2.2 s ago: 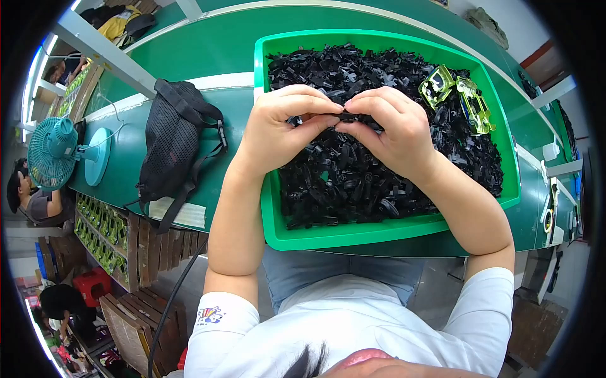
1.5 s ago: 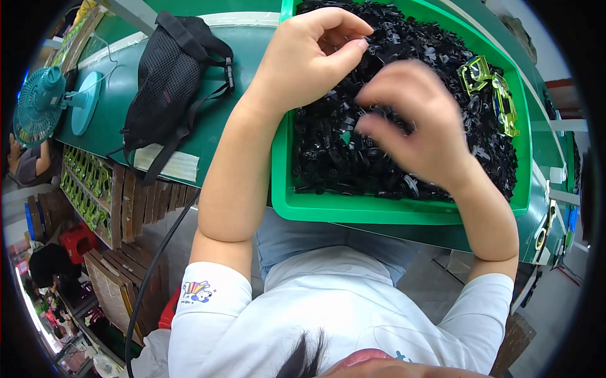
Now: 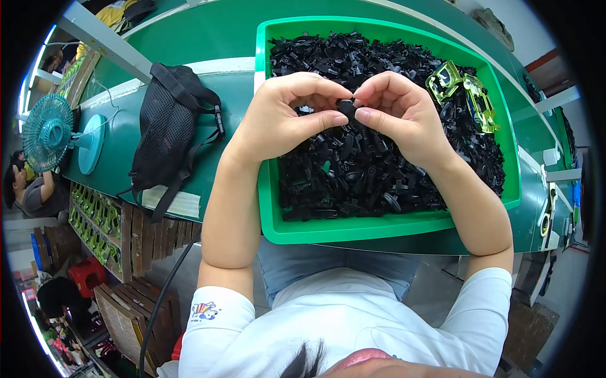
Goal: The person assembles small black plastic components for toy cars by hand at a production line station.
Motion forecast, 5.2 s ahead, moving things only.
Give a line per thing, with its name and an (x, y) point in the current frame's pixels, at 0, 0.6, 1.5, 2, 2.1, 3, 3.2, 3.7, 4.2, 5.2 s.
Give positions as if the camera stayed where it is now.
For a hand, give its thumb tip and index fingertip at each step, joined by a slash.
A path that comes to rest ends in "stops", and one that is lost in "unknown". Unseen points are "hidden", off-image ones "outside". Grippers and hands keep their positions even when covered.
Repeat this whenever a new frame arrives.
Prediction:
small black plastic part: hidden hidden (326, 146) (351, 106) (348, 102) (347, 101) (351, 99) hidden hidden hidden
small black plastic part: hidden hidden hidden hidden hidden hidden hidden (302, 192) (312, 162) (359, 113)
left hand: (343, 121)/(345, 98) (340, 69)/(326, 47) (331, 85)/(330, 74) (336, 111)/(346, 94) (337, 109)/(346, 94) (332, 106)/(336, 93) (340, 104)/(331, 59) (319, 68)/(316, 64) (316, 70)/(317, 67) (347, 119)/(344, 101)
right hand: (356, 114)/(355, 97) (378, 83)/(379, 63) (329, 152)/(324, 139) (367, 85)/(347, 95) (368, 85)/(346, 96) (350, 112)/(358, 96) (353, 109)/(365, 95) (313, 199)/(308, 184) (319, 171)/(322, 153) (346, 115)/(340, 94)

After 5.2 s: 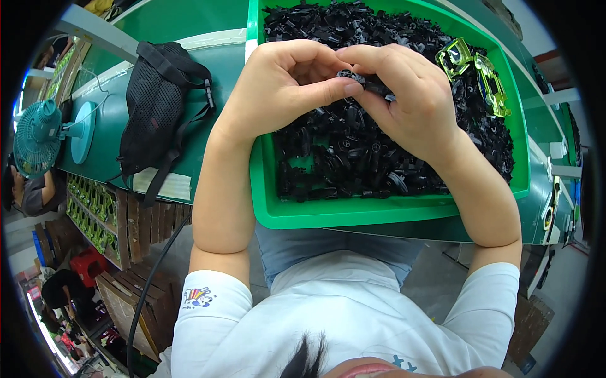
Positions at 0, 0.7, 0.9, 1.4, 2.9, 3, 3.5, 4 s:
small black plastic part: (365, 83) (348, 58) (350, 58) (355, 53) hidden hidden hidden hidden
small black plastic part: hidden hidden hidden hidden (351, 76) (355, 71) (350, 77) (351, 54)
left hand: (351, 89)/(347, 70) (345, 73)/(335, 45) (345, 77)/(335, 47) (355, 63)/(348, 46) (342, 41)/(337, 44) (344, 58)/(339, 58) (342, 79)/(339, 62) (341, 69)/(338, 49)
right hand: (349, 85)/(343, 61) (354, 75)/(352, 54) (357, 73)/(356, 61) (367, 71)/(365, 58) (359, 89)/(349, 71) (360, 79)/(351, 54) (347, 82)/(338, 38) (367, 49)/(351, 66)

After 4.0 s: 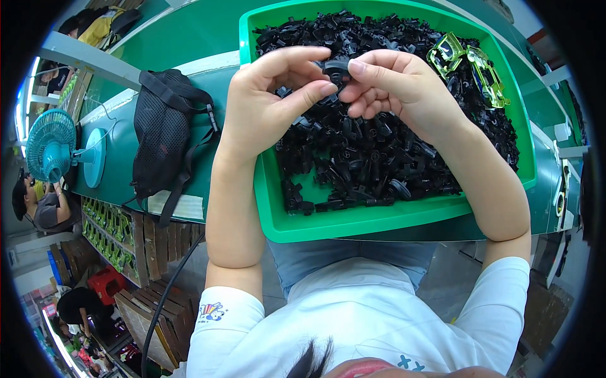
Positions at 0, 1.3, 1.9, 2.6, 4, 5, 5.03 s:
small black plastic part: hidden hidden (347, 107) (345, 90) hidden hidden hidden
left hand: (330, 85)/(325, 66) (296, 63)/(300, 70) (320, 65)/(318, 65) (339, 98)/(331, 77) (373, 43)/(374, 41) (325, 70)/(324, 70) (323, 70)/(322, 71)
right hand: (351, 63)/(340, 80) (360, 132)/(343, 126) (345, 100)/(339, 103) (346, 78)/(340, 79) unknown

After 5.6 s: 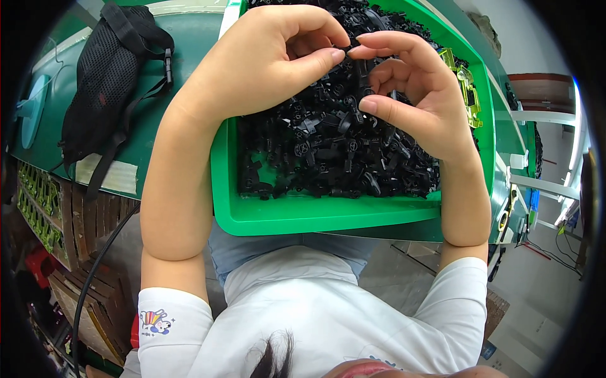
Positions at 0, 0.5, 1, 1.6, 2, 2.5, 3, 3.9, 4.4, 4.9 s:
small black plastic part: (361, 74) (350, 68) (350, 59) hidden hidden hidden hidden hidden hidden hidden
small black plastic part: hidden hidden hidden hidden (334, 142) (357, 75) (374, 58) hidden hidden hidden
small black plastic part: hidden hidden hidden hidden hidden hidden hidden hidden (331, 119) (365, 77)
left hand: (346, 68)/(359, 51) (349, 65)/(351, 50) (349, 71)/(347, 53) (341, 18)/(326, 4) (348, 23)/(334, 24) (354, 50)/(344, 61) (364, 61)/(359, 57) (343, 16)/(330, 15) (345, 28)/(335, 27) (338, 80)/(346, 63)
right hand: (365, 106)/(362, 41) (359, 94)/(377, 32) (360, 76)/(365, 59) (349, 113)/(345, 97) (350, 140)/(340, 131) (368, 82)/(365, 60) (380, 70)/(377, 38) (287, 171)/(274, 164) (323, 133)/(323, 113) (357, 85)/(362, 69)

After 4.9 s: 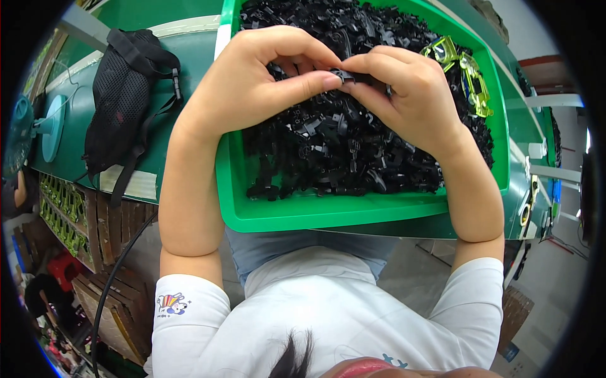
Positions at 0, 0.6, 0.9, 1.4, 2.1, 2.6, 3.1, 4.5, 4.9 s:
small black plastic part: (351, 77) (336, 73) (336, 72) (335, 66) (346, 72) hidden hidden hidden hidden
left hand: (323, 83)/(331, 66) (310, 72)/(316, 59) (312, 73)/(315, 59) (321, 84)/(331, 61) (333, 66)/(332, 20) (325, 46)/(321, 39) (317, 69)/(322, 54) (286, 47)/(285, 39) (285, 42)/(286, 36)
right hand: (345, 86)/(347, 69) (332, 92)/(334, 67) (333, 87)/(335, 65) (339, 83)/(341, 61) (345, 81)/(344, 60) (321, 189)/(308, 180) (336, 106)/(329, 86) (450, 171)/(448, 151) (413, 181)/(413, 139)

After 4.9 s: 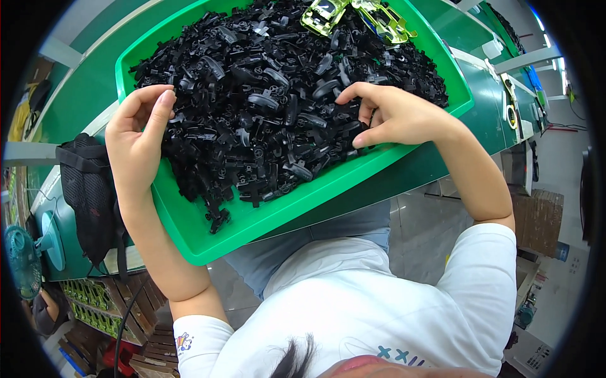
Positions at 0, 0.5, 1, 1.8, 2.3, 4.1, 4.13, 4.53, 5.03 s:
small black plastic part: hidden (282, 121) (211, 111) (192, 108) hidden hidden hidden hidden hidden
left hand: (167, 96)/(168, 89) (176, 91)/(175, 87) (207, 124)/(208, 101) (188, 121)/(183, 104) (186, 109)/(186, 86) (190, 105)/(190, 97) (191, 105)/(190, 96) (193, 105)/(192, 99) (195, 107)/(193, 100)
right hand: (357, 144)/(340, 103) (284, 136)/(270, 116) (210, 114)/(193, 77) (207, 100)/(211, 84) (317, 362)/(262, 360) (328, 107)/(309, 70) (328, 107)/(309, 70) (318, 115)/(302, 78) (310, 69)/(290, 56)

